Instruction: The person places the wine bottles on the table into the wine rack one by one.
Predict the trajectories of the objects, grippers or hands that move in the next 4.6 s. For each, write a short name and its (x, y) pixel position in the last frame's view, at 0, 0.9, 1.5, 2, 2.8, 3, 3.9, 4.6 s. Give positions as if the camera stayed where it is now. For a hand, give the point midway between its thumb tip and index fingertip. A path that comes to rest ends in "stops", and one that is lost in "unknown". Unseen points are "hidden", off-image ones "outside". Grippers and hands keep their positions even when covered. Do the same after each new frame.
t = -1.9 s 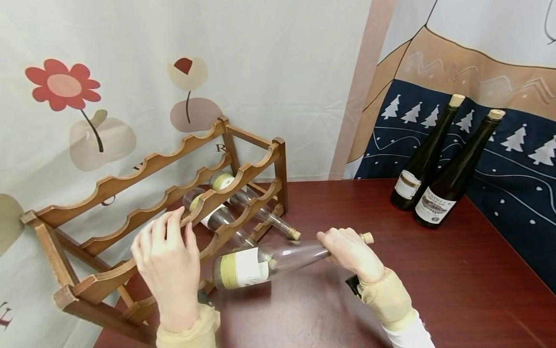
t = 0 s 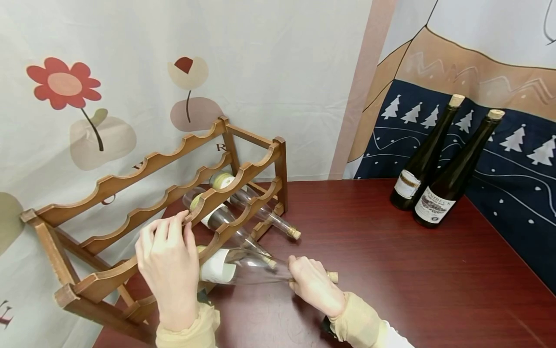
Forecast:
clear glass wine bottle with green and white label: (253, 270) (237, 273) (228, 270) (220, 266) (210, 260) (208, 258) (205, 255) (206, 255)
right hand: (288, 278) (263, 294) (248, 296) (238, 292) (220, 284) stops

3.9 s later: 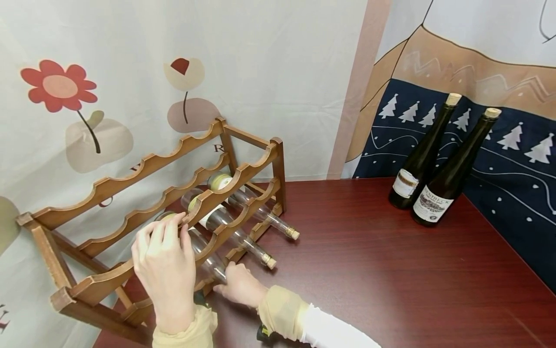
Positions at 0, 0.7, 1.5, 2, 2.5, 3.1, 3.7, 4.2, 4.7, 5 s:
right hand: (214, 284) (217, 282) (216, 283) (214, 284) (213, 283) (213, 283) (213, 283) (213, 284) (214, 283) (222, 272)

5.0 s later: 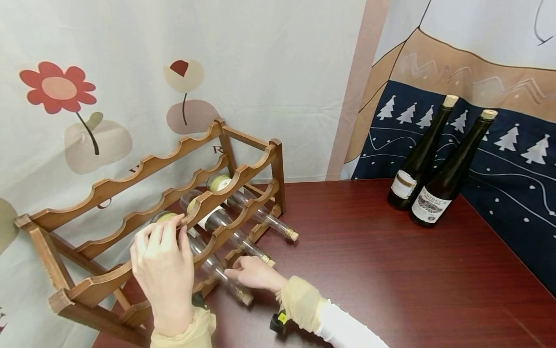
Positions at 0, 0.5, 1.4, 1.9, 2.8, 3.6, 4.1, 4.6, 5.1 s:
dark green wine bottle with white illustrated label: (451, 174) (451, 174) (451, 174) (451, 174) (450, 177) (453, 189) (450, 195) (439, 198) (427, 204)
left hand: (173, 222) (172, 222) (173, 222) (173, 222) (173, 222) (173, 222) (173, 221) (174, 221) (191, 218)
right hand: (221, 273) (272, 212) (444, 146) (468, 128) (460, 131) (476, 150) (475, 162) (469, 169) (466, 177)

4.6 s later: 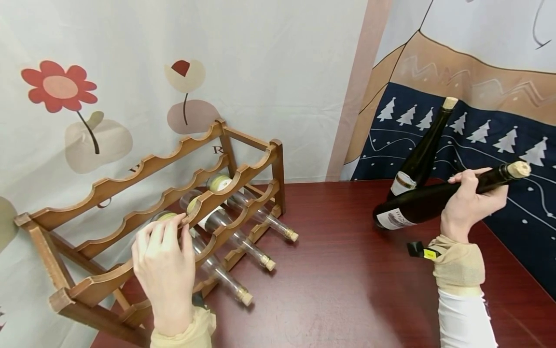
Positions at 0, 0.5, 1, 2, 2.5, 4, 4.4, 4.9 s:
dark green wine bottle with white illustrated label: (440, 199) (427, 205) (414, 210) (381, 225) (362, 229) (334, 222) (323, 223) (318, 228)
left hand: (175, 221) (192, 217) (269, 215) (327, 238) (328, 241) (305, 235) (298, 234) (296, 236)
right hand: (469, 171) (466, 179) (454, 188) (418, 203) (404, 205) (363, 201) (357, 217) (348, 210)

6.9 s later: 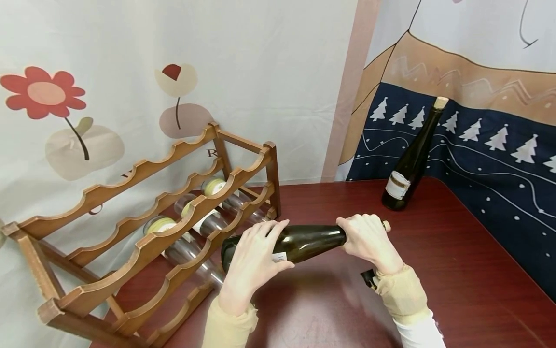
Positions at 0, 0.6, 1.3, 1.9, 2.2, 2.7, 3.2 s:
dark green wine bottle with white illustrated label: (301, 243) (284, 257) (265, 286) (249, 309) (244, 318) (232, 324) (227, 324)
left hand: (283, 243) (237, 235) (136, 258) (110, 272) (111, 274) stops
right hand: (340, 237) (327, 255) (312, 284) (301, 310) (297, 320) (282, 335) (274, 341)

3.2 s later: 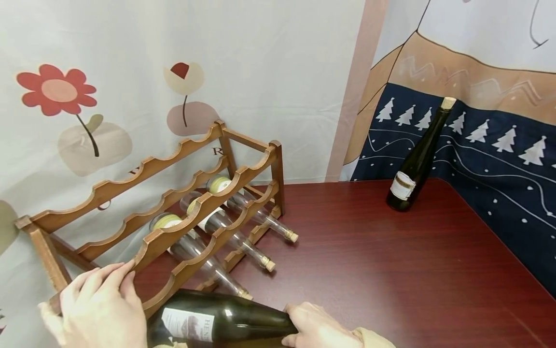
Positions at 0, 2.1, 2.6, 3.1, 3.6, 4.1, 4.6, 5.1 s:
dark green wine bottle with white illustrated label: (231, 320) (178, 309) (172, 303) (168, 297) (166, 294) (166, 293) stops
right hand: (278, 338) (200, 344) (188, 342) (179, 338) (175, 336) (185, 336) (184, 339) (184, 333)

